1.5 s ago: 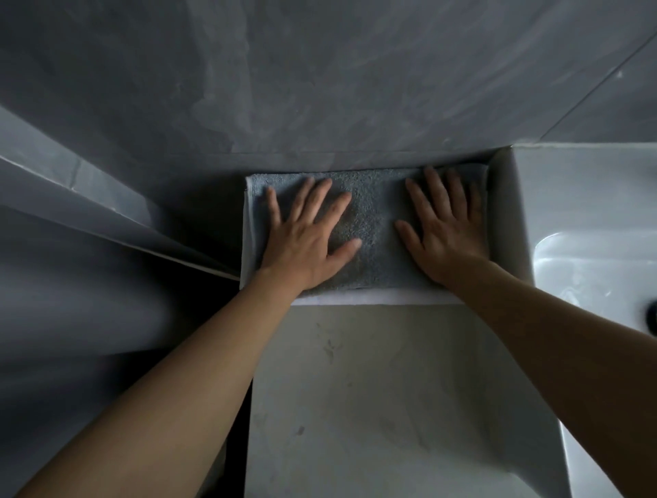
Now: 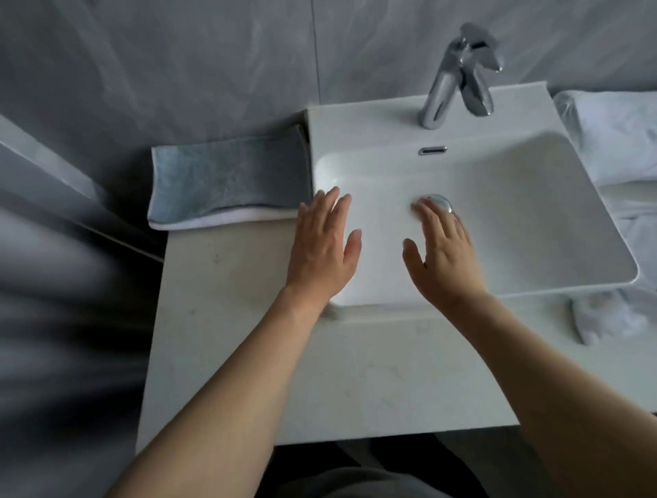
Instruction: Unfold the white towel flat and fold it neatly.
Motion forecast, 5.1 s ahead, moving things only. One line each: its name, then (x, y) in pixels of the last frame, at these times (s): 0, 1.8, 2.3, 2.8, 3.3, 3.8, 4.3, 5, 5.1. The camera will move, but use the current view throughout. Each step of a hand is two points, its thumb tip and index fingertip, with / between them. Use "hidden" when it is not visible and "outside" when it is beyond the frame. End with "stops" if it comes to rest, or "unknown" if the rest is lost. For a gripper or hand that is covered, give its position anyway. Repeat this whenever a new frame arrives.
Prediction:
white hand towel: (641, 252) outside outside outside outside (435, 370) (194, 356) (192, 304) (185, 309)
left hand: (354, 230)/(343, 200) outside outside outside (519, 296)/(507, 282) (349, 328)/(350, 326) (175, 324)/(151, 313) (199, 290)/(207, 286) (179, 293)/(195, 294)
right hand: (411, 240)/(418, 206) outside outside outside (647, 267)/(645, 258) (456, 292)/(458, 294) (262, 275)/(249, 277) (291, 235)/(269, 216) (296, 229)/(274, 216)

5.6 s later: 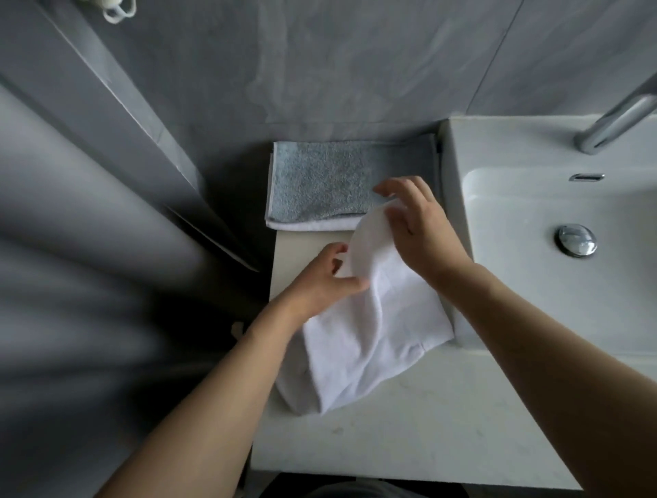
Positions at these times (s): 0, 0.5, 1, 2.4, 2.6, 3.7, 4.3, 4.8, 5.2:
white hand towel: (370, 318) (340, 332) (344, 287) (352, 214) (352, 225) (352, 243) (353, 265) (358, 287) (363, 300)
left hand: (363, 285)/(354, 262) (293, 308)/(284, 304) (283, 238)/(289, 238) (301, 234)/(278, 237) (308, 268)/(305, 271) (297, 268)/(293, 280) (292, 335)/(301, 338) (299, 388)/(300, 376) (295, 420)/(295, 419)
right hand: (399, 209)/(379, 187) (396, 315)/(398, 319) (441, 242)/(446, 243) (408, 230)/(429, 219) (398, 242)/(401, 238) (402, 252)/(401, 249) (395, 295)/(391, 299) (415, 398)/(410, 388) (453, 390)/(447, 395)

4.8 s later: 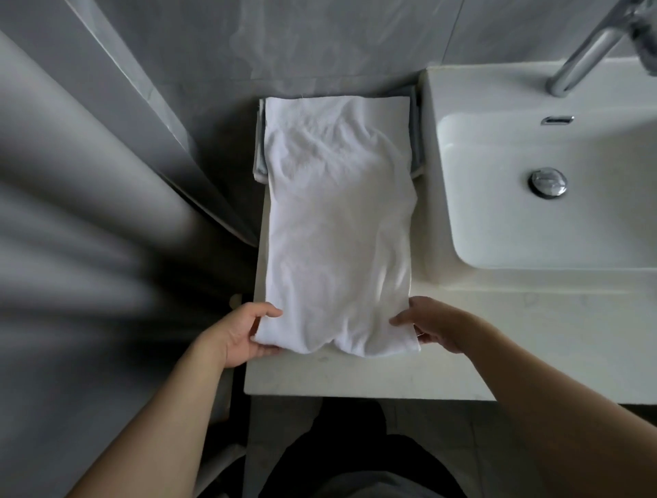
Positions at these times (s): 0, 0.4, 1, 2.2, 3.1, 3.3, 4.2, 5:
white hand towel: (339, 226) (343, 235) (341, 247) (344, 213) (338, 196) (337, 192) (341, 230) (339, 231)
left hand: (285, 314)/(287, 311) (282, 344)/(283, 345) (266, 339)/(253, 323) (276, 135)/(265, 142) (316, 136)/(307, 113) (313, 136)/(296, 112) (327, 237)/(320, 208) (322, 230)/(317, 205)
right hand: (392, 323)/(389, 318) (427, 314)/(422, 320) (419, 342)/(424, 332) (372, 139)/(380, 120) (359, 129)/(363, 108) (362, 128)/(364, 107) (373, 234)/(377, 212) (369, 214)/(375, 193)

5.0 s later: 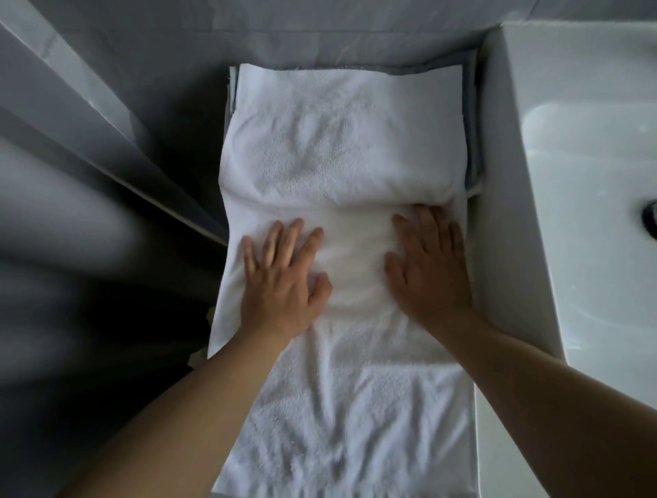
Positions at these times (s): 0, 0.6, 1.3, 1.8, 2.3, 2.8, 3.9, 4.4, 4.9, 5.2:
white hand towel: (347, 277) (345, 276) (346, 277) (347, 291) (347, 305) (350, 303) (358, 203) (348, 168) (359, 165) (350, 166)
left hand: (320, 275)/(315, 234) (322, 268)/(314, 222) (322, 263)/(307, 220) (289, 368)/(272, 316) (313, 450)/(293, 389) outside/(300, 459) (188, 148)/(194, 158) (240, 73)/(243, 84) (247, 68)/(244, 86) (313, 111)/(311, 82)
right hand: (394, 255)/(403, 219) (377, 322)/(387, 275) (377, 322)/(389, 274) (406, 407)/(419, 353) (403, 475)/(421, 407) outside/(416, 473) (549, 133)/(534, 151) (471, 64)/(479, 46) (467, 77)/(475, 60) (372, 112)/(373, 96)

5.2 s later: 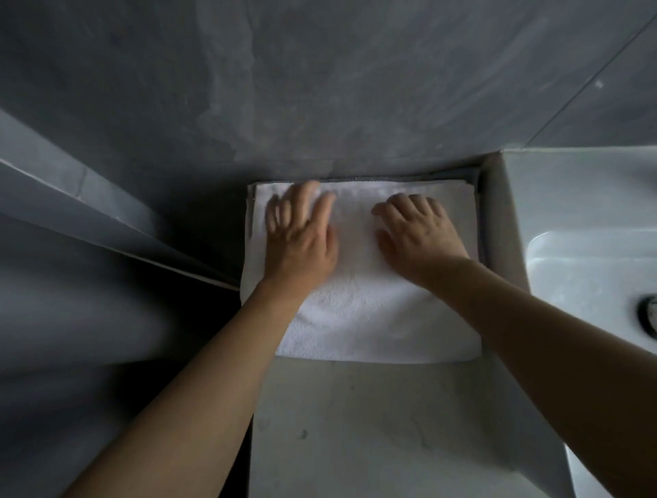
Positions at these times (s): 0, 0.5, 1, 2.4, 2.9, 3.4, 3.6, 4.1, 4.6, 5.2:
white hand towel: (364, 272) (368, 271) (366, 272) (361, 257) (366, 226) (365, 229) stops
left hand: (329, 228)/(325, 199) (332, 237)/(324, 197) (351, 335)/(353, 295) (246, 292)/(249, 300) (249, 199)/(244, 191) (258, 212)/(247, 215) (271, 227)/(256, 197) (327, 233)/(317, 193) (352, 276)/(335, 236) outside/(648, 369)
right hand: (384, 229)/(383, 209) (406, 232)/(408, 197) (394, 344)/(390, 306) (471, 279)/(464, 264) (468, 188)/(465, 171) (402, 231)/(405, 202) (395, 237)/(403, 199) (393, 236)/(404, 196) (450, 280)/(451, 236) outside

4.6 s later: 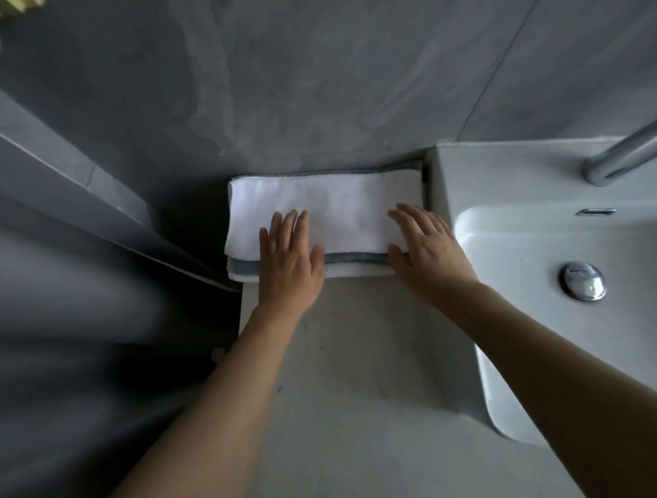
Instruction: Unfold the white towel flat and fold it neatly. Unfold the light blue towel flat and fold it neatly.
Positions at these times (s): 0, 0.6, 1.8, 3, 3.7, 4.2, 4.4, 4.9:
light blue striped towel: hidden outside outside outside outside outside (377, 472) (324, 429)
left hand: (315, 246)/(302, 215) (538, 337)/(524, 295) outside outside outside (395, 391)/(430, 416) (315, 370)/(323, 366) (319, 423)/(298, 386)
right hand: (391, 245)/(392, 210) (619, 357)/(620, 313) outside outside outside (520, 467)/(496, 460) (400, 444)/(395, 448) (368, 409)/(334, 367)

